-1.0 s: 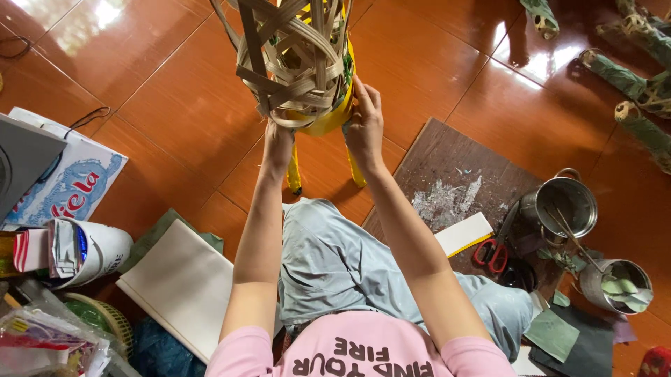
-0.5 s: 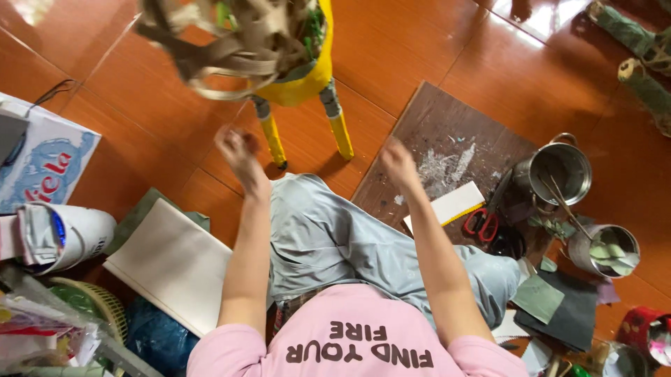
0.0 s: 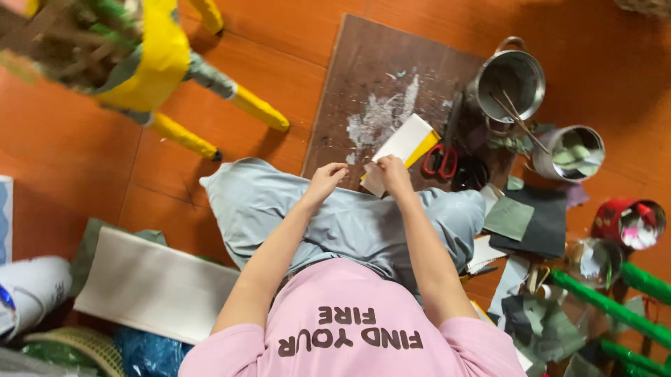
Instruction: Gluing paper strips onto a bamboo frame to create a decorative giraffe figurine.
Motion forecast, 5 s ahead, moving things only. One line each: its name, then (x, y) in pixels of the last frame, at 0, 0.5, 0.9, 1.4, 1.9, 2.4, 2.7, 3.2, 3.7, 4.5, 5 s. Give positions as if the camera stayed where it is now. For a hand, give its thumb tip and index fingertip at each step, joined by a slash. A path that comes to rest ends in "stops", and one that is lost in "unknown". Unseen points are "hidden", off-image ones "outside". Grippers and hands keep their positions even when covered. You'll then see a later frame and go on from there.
yellow paper strip with white back: (397, 151) (387, 163) (391, 162) (374, 153) (356, 152) (351, 147) (345, 142) (349, 137) (350, 153) (349, 168) (351, 202)
thin wooden glue brush: (506, 110) (506, 110) (522, 114) (482, 123) (458, 116) (359, 133) (363, 178) (365, 197) (356, 139) (491, 140) (505, 170)
left hand: (345, 168)/(349, 168) (361, 178)/(365, 177) (357, 176)/(356, 169) (347, 175)/(351, 167) (349, 173)/(350, 171) (351, 173)/(356, 170) (344, 170)/(353, 170) (345, 163)/(354, 162) (344, 174)/(353, 176) (347, 193)/(348, 187) (354, 190)/(351, 185)
right hand: (376, 169)/(378, 166) (444, 154)/(456, 142) (527, 139)/(528, 135) (476, 145)/(466, 142) (462, 143)/(450, 141) (381, 154)/(373, 143) (383, 200)/(375, 190) (395, 228)/(385, 212) (369, 162)/(363, 148) (505, 145)/(489, 139) (399, 179)/(395, 168)

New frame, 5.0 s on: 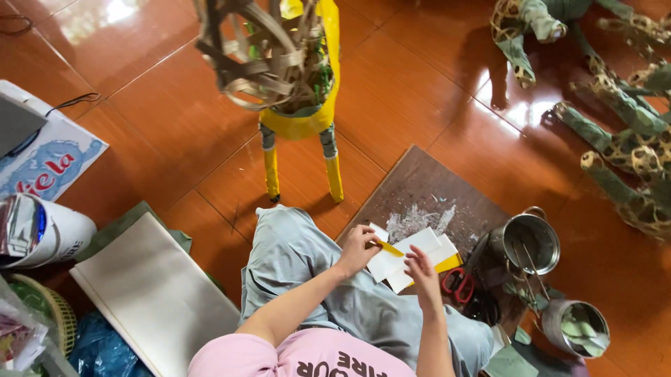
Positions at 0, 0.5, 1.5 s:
yellow paper strip with white back: (387, 246) (383, 245) (328, 202)
left hand: (380, 248)/(379, 242) (364, 235)/(367, 230) (290, 193)/(293, 188)
right hand: (418, 258)/(417, 248) (389, 263)/(389, 254) (394, 217)/(392, 210)

